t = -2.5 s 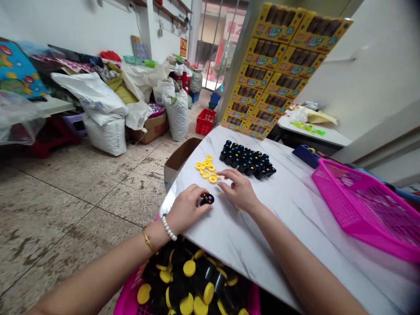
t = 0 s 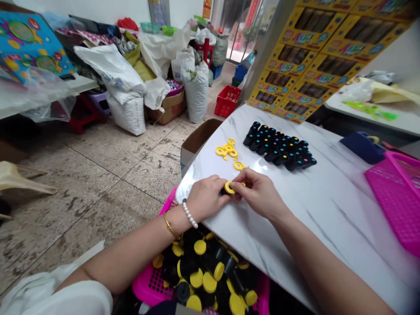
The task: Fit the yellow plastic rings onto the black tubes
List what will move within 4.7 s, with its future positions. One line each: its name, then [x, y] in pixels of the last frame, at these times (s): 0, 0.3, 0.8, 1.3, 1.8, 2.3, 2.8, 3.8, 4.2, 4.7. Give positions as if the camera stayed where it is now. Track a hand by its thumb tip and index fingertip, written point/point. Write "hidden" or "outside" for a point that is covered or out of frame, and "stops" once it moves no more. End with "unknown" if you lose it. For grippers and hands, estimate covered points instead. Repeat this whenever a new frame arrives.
left hand: [233, 196]/[226, 190] [233, 195]/[227, 188] [231, 195]/[225, 188] [236, 197]/[224, 188] [233, 196]/[227, 189] [232, 194]/[226, 188] [231, 192]/[226, 188] [236, 193]/[231, 191] [233, 178]/[226, 196] [234, 196]/[234, 189]
right hand: [230, 183]/[236, 186] [226, 185]/[230, 185] [224, 186]/[231, 183] [224, 189]/[228, 186] [239, 177]/[236, 181] [236, 182]/[229, 175] [226, 187]/[228, 187] [228, 181]/[233, 183] [229, 177]/[235, 180] [242, 174]/[236, 181]

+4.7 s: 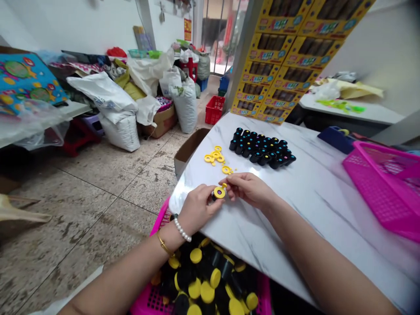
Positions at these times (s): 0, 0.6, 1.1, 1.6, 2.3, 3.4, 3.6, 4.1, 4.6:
black plastic tube: [215, 196] [216, 197] [206, 266] [212, 273] [223, 285] [212, 304] [217, 299] [228, 221] [226, 223]
yellow plastic ring with cap: [220, 192] [220, 192] [218, 263] [225, 272] [237, 287] [222, 300] [226, 296] [245, 215] [231, 222]
left hand: [221, 201]/[221, 194] [219, 200]/[220, 197] [212, 267]/[209, 268] [202, 297]/[211, 275] [224, 295]/[221, 276] [215, 298]/outside [220, 292]/[227, 302] [234, 229]/[236, 215] [233, 230]/[229, 222]
right hand: [224, 179]/[221, 186] [216, 192]/[219, 189] [216, 273]/[219, 262] [206, 299]/[212, 301] [232, 304]/[230, 276] [219, 314]/[214, 287] [226, 309]/[219, 279] [244, 222]/[240, 207] [231, 228]/[226, 214]

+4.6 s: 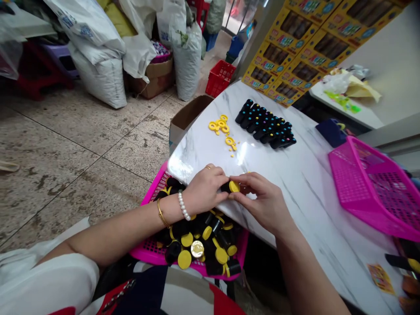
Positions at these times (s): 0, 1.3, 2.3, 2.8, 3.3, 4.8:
black plastic tube: [226, 187] [226, 188] [230, 189] [204, 214] [186, 208] hidden
yellow plastic ring with cap: [234, 186] [232, 186] [235, 186] [210, 211] [189, 205] hidden
yellow plastic ring: [230, 141] [230, 141] [230, 141] [230, 141] [230, 141] [228, 130]
left hand: [232, 193]/[228, 187] [232, 193]/[226, 188] [236, 181]/[231, 188] [209, 217]/[212, 212] [185, 217]/[198, 197] [220, 120]/[222, 120]
right hand: [233, 191]/[229, 179] [232, 191]/[229, 180] [240, 185]/[238, 186] [249, 207]/[242, 213] [287, 194]/[277, 195] [230, 143]/[230, 129]

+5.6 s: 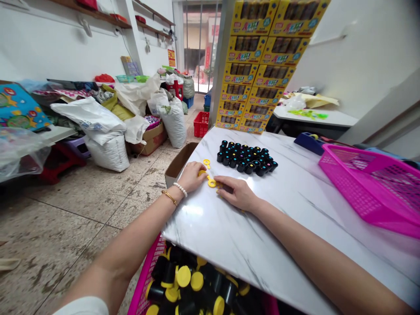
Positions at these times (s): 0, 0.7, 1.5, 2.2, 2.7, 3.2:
bunch of yellow plastic rings: [204, 170] [205, 172] [200, 173] [198, 173] stops
left hand: [207, 174]/[207, 172] [201, 171]/[206, 168] [190, 154]/[198, 161] [198, 158]/[200, 163] [199, 158]/[202, 164] [203, 163]/[202, 166]
right hand: [219, 189]/[214, 180] [208, 182]/[206, 172] [207, 186]/[204, 180] [269, 221]/[265, 220] [222, 230]/[226, 199] [300, 213]/[301, 197]

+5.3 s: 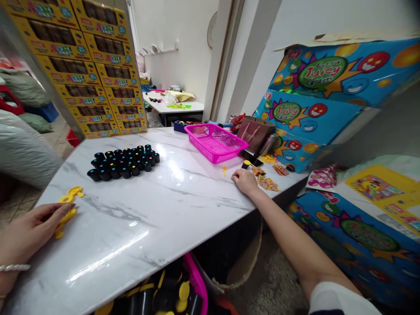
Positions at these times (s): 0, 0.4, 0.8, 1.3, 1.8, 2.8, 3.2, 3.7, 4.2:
bunch of yellow plastic rings: hidden [65, 212] [64, 209] [58, 217] [69, 226] stops
cluster of black tubes: [124, 163] [124, 163] [124, 163] [124, 163] [124, 163] [132, 164] stops
right hand: [230, 174]/[231, 172] [215, 185]/[210, 176] [218, 175]/[214, 168] [147, 171]/[145, 169] [170, 136]/[166, 145] [146, 129]/[134, 142] [142, 131]/[132, 145] [141, 132]/[133, 147] [139, 134]/[134, 147]

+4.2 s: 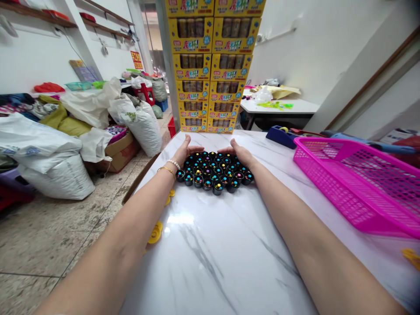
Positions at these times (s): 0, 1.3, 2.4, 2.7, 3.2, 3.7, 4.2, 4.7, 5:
left hand: [188, 133]/[205, 150] [200, 163]/[203, 165] [249, 195]/[240, 191] [251, 195]/[242, 192] [252, 195]/[244, 193] [254, 198]/[244, 191] [262, 205]/[240, 187] [271, 221]/[262, 200] [273, 204]/[263, 187]
right hand: [232, 138]/[220, 151] [235, 139]/[223, 152] [233, 152]/[227, 159] [232, 154]/[228, 161] [229, 161]/[225, 162] [231, 163]/[227, 162] [230, 163]/[227, 163] [232, 155]/[230, 154] [235, 156]/[230, 160]

